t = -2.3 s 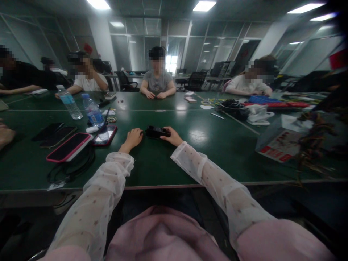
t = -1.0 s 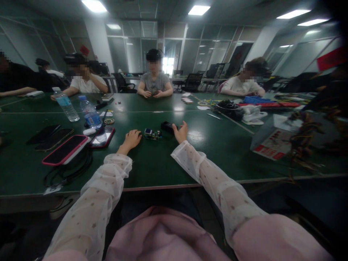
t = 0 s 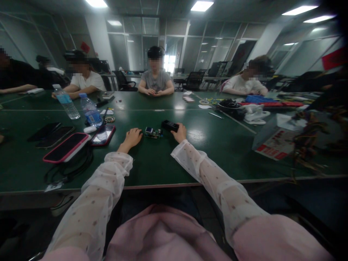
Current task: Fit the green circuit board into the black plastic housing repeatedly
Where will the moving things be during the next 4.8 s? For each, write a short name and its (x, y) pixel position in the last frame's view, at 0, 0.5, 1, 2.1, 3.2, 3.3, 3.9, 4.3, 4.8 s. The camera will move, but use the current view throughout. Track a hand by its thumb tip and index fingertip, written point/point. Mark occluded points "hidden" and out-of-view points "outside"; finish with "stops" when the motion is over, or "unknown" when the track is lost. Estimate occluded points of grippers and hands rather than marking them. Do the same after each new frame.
black plastic housing: (171, 126) (158, 123) (156, 131) stops
right hand: (172, 131)/(176, 124) (161, 129)/(165, 120) (159, 137)/(159, 127) (159, 138)/(158, 128) (159, 138)/(159, 127) stops

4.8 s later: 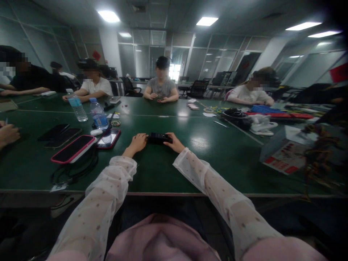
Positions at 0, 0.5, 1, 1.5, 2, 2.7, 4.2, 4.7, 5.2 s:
black plastic housing: (159, 138) (160, 139) (159, 138) (161, 135) (182, 130) (181, 132) (161, 133) (160, 136) (159, 138)
right hand: (164, 143)/(166, 135) (164, 144)/(165, 134) (163, 144)/(165, 135) (165, 140)/(168, 133) (182, 134)/(189, 130) (182, 131)/(195, 127) (163, 138)/(168, 130) (163, 142)/(166, 134) (163, 144)/(165, 136)

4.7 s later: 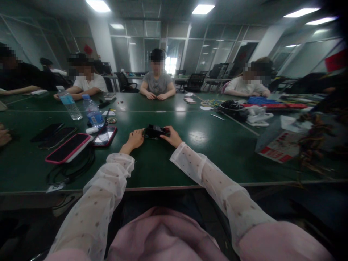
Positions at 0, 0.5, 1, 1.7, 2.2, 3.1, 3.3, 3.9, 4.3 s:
black plastic housing: (157, 131) (156, 133) (156, 133) (156, 133) (156, 133) (158, 129) (160, 126) (177, 123) (176, 127)
right hand: (160, 137)/(163, 129) (160, 139)/(162, 131) (160, 139)/(161, 131) (160, 139)/(161, 130) (160, 139)/(161, 131) (161, 135)/(163, 126) (163, 132)/(166, 123) (177, 128)/(183, 123) (177, 130)/(187, 122)

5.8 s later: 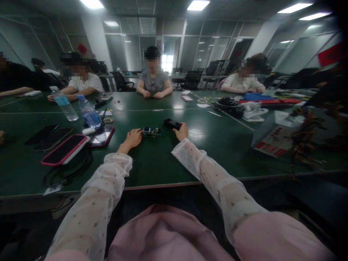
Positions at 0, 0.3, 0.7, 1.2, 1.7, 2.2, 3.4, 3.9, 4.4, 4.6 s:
black plastic housing: (173, 125) (168, 122) (155, 126) (154, 129) (153, 132) (154, 132) (154, 130) (156, 128) (172, 120) (171, 125)
right hand: (174, 129)/(179, 123) (170, 127)/(175, 120) (158, 132)/(162, 123) (158, 135)/(160, 126) (158, 138)/(159, 128) (158, 138)/(159, 127) (158, 137)/(160, 128) (159, 132)/(162, 124) (173, 126)/(178, 120) (173, 129)/(177, 123)

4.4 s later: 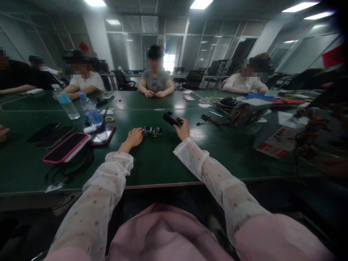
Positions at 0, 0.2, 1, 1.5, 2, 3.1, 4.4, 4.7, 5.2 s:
black plastic housing: (173, 120) (172, 124) (171, 125) (171, 125) (171, 124) (157, 125) (155, 131) stops
right hand: (174, 125)/(180, 119) (174, 129)/(178, 122) (179, 121)/(186, 115) (175, 124)/(178, 118) (173, 127)/(178, 121) (160, 130)/(163, 122) (160, 138)/(159, 127) stops

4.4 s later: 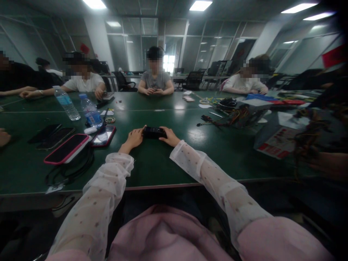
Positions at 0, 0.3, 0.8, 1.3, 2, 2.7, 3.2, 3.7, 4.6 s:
black plastic housing: (156, 132) (155, 132) (155, 132) (156, 132) (156, 131) (167, 118) (174, 125) stops
left hand: (142, 135)/(145, 126) (142, 135)/(145, 129) (142, 136)/(145, 132) (142, 136)/(145, 131) (142, 136)/(144, 132) (142, 135)/(145, 131) (142, 135)/(145, 131) (143, 135)/(145, 132) (143, 136)/(146, 134)
right hand: (160, 139)/(159, 128) (160, 139)/(159, 127) (159, 138)/(160, 126) (160, 138)/(159, 129) (159, 137)/(160, 128) (168, 124)/(173, 119) (173, 127)/(180, 122) (176, 123)/(179, 122) (174, 128)/(177, 122)

